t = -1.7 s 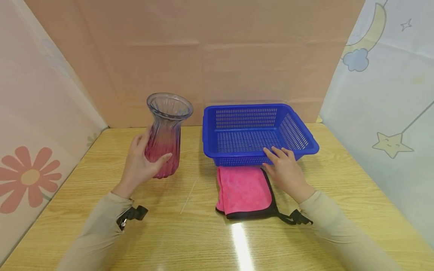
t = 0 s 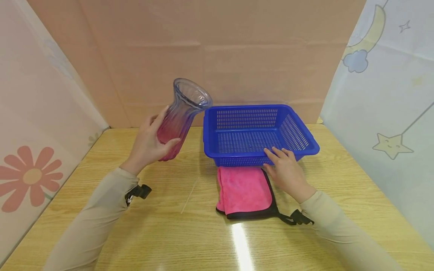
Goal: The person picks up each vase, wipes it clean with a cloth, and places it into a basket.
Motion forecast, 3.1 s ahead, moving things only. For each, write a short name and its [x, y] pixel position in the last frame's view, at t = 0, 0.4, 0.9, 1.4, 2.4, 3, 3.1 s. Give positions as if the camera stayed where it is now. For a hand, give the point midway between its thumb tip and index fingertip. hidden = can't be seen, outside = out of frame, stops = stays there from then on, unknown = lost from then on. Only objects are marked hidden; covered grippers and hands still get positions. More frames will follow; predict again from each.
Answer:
pink and blue glass vase: [178, 121] [182, 118] [188, 115] [195, 111] [210, 107] [220, 105] [220, 104]
left hand: [175, 123] [178, 121] [185, 118] [192, 115] [211, 111] [222, 107] [223, 107]

